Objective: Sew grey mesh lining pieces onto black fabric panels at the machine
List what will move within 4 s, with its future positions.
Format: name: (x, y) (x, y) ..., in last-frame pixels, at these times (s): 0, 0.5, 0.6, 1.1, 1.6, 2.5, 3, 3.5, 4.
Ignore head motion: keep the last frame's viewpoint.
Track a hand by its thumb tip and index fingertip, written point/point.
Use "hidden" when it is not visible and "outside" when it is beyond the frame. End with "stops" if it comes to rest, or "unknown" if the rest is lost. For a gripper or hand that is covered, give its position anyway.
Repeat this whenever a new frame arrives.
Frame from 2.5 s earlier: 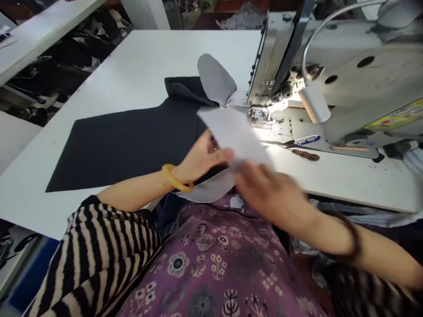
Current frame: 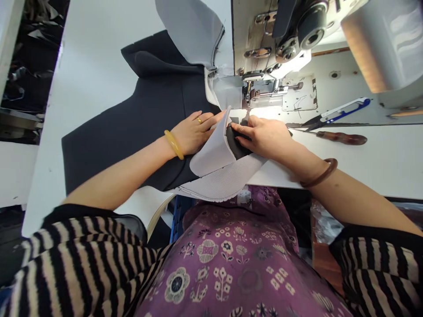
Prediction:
large black fabric panel: (149, 123) (152, 123) (150, 122) (154, 101) (161, 95) (156, 81) (154, 75) stops
grey mesh lining piece: (218, 148) (249, 151) (246, 149) (237, 156) (235, 155) (242, 138) (246, 134) stops
left hand: (209, 137)/(223, 127) (226, 133)/(234, 127) (228, 136)/(235, 130) (231, 129)/(240, 127) (234, 126)/(240, 124) (241, 109)/(243, 112) (243, 104)/(244, 108) stops

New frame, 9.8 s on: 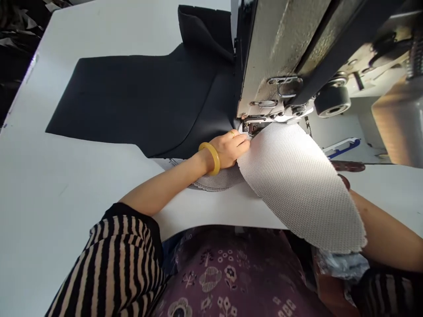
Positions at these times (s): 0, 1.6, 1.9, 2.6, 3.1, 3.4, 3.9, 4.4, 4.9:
large black fabric panel: (159, 99) (162, 101) (167, 100) (166, 93) (166, 81) (174, 68) (178, 67) (185, 69) (194, 66)
grey mesh lining piece: (301, 180) (255, 156) (231, 142) (243, 150) (241, 148) (235, 141) (222, 131) stops
left hand: (242, 149)/(244, 144) (270, 178)/(249, 165) (236, 157)/(238, 155) (240, 148)/(242, 150) (240, 144)/(240, 146) (237, 146)/(239, 145) (232, 148)/(237, 151) (240, 149)/(240, 154) (235, 151)/(241, 150)

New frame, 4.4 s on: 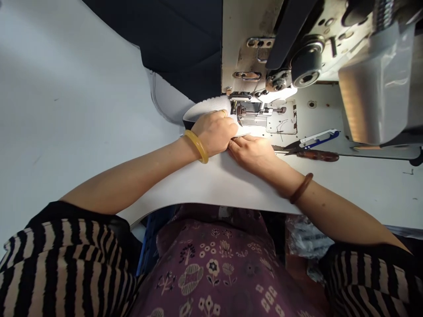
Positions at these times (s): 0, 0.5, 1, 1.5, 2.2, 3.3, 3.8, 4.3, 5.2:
large black fabric panel: (172, 31) (182, 28) (186, 28) (190, 33) (186, 33) (193, 45) (193, 38) (182, 26) (190, 30)
right hand: (231, 144)/(232, 149) (229, 149)/(228, 149) (231, 142)/(227, 145) (224, 147)/(221, 138) (235, 147)/(230, 149) (247, 138)/(238, 128) (252, 136)/(244, 133) (253, 134)/(244, 133) (250, 136)/(240, 129)

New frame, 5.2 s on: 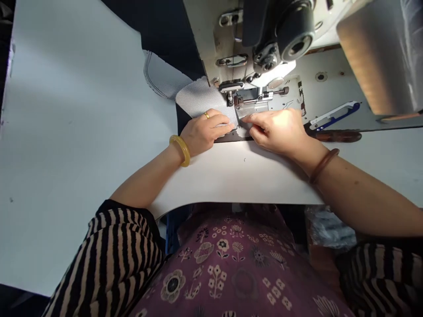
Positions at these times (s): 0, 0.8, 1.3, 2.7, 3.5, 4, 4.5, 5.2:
large black fabric panel: (165, 26) (164, 21) outside (161, 15) (170, 12) outside outside outside
grey mesh lining piece: (204, 100) (201, 99) (203, 103) (202, 97) (202, 84) (199, 75) stops
right hand: (252, 126)/(240, 121) (247, 130)/(238, 123) (245, 131)/(236, 126) (247, 131)/(241, 124) (245, 126)/(239, 114) stops

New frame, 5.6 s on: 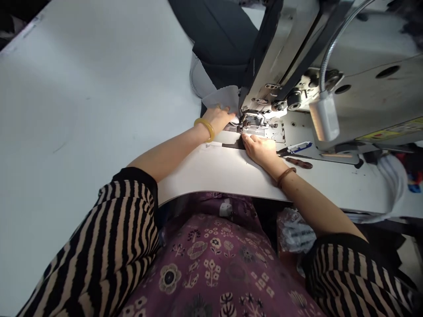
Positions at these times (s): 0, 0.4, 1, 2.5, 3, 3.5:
large black fabric panel: (218, 31) (195, 59) (174, 85) (46, 216) outside outside
grey mesh lining piece: (222, 100) (183, 134) (188, 184) (125, 127) outside hidden
left hand: (225, 124)/(233, 116) (186, 149)/(192, 149) (175, 131)/(173, 113) outside outside unknown
right hand: (246, 142)/(243, 136) (243, 157)/(241, 150) (206, 202)/(201, 177) (187, 200)/(194, 181) (32, 313)/(37, 316) outside

